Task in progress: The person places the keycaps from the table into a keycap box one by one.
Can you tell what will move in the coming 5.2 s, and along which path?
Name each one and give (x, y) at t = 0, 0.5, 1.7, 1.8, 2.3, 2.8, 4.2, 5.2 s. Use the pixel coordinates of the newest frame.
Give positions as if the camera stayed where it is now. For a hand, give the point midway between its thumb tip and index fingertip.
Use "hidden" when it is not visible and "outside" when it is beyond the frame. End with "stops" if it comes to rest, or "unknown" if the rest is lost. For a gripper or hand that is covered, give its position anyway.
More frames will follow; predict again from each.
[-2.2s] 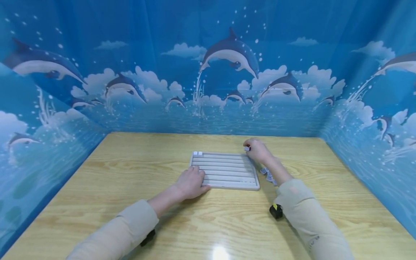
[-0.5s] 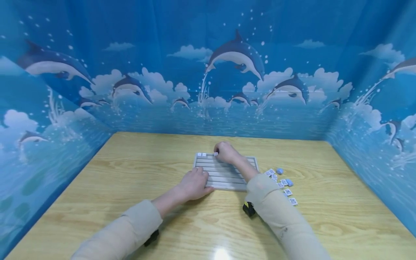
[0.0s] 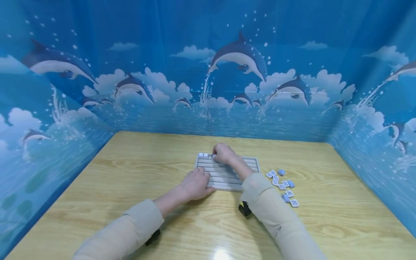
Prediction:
white keycap: (273, 173) (273, 173) (273, 173) (273, 173) (273, 173) (273, 173) hidden (265, 162)
right hand: (214, 157) (213, 157) (213, 156) (215, 155) (231, 152) (256, 158) (271, 172) (263, 162)

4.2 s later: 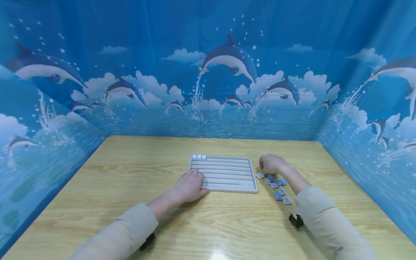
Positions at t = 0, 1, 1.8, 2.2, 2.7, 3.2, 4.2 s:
white keycap: hidden (257, 161) (246, 160) (242, 158) (234, 155) (223, 154) (210, 156)
right hand: (263, 171) (255, 161) (243, 161) (239, 160) (231, 156) (221, 154) (210, 158)

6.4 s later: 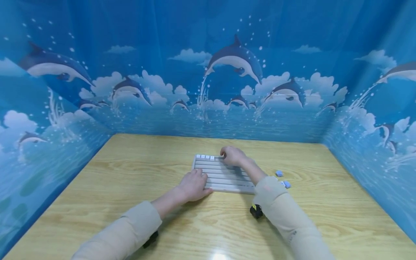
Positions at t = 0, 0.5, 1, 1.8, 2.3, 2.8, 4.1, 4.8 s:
white keycap: (263, 177) (263, 177) (263, 177) (262, 177) (261, 170) (260, 164) (250, 160) (240, 157)
right hand: (221, 158) (239, 158) (258, 168) (263, 178) (263, 172) (258, 165) (249, 162) (238, 158)

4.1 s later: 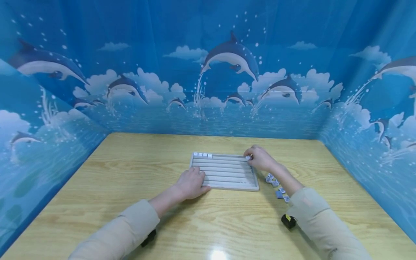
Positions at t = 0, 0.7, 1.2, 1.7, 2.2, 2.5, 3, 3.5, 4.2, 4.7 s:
white keycap: (248, 157) (238, 155) (227, 154) (218, 154) (214, 154) stops
right hand: (246, 159) (235, 156) (225, 154) (216, 155) (214, 155) (213, 157) (213, 157) (213, 156) (216, 154) (229, 154)

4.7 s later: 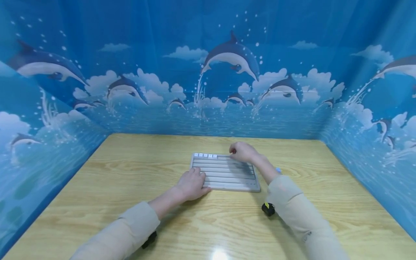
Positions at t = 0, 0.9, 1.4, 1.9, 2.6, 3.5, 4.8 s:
blue keycap: (278, 170) (278, 170) (278, 170) (278, 171) (265, 156) (246, 150) (227, 151)
right hand: (229, 155) (267, 164) (273, 169) (277, 169) (264, 157) (243, 152) (224, 153)

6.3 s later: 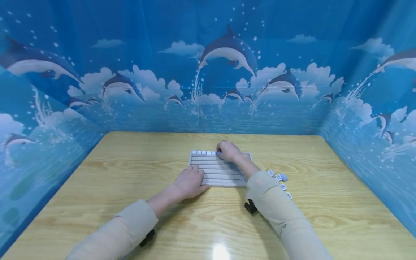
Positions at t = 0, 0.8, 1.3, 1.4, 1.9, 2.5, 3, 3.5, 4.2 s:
white keycap: (271, 173) (271, 173) (271, 173) (271, 173) (271, 173) (271, 173) (271, 173) (270, 173) (267, 160)
right hand: (217, 154) (216, 154) (220, 152) (223, 153) (239, 152) (260, 163) (268, 173) (269, 170) (267, 162)

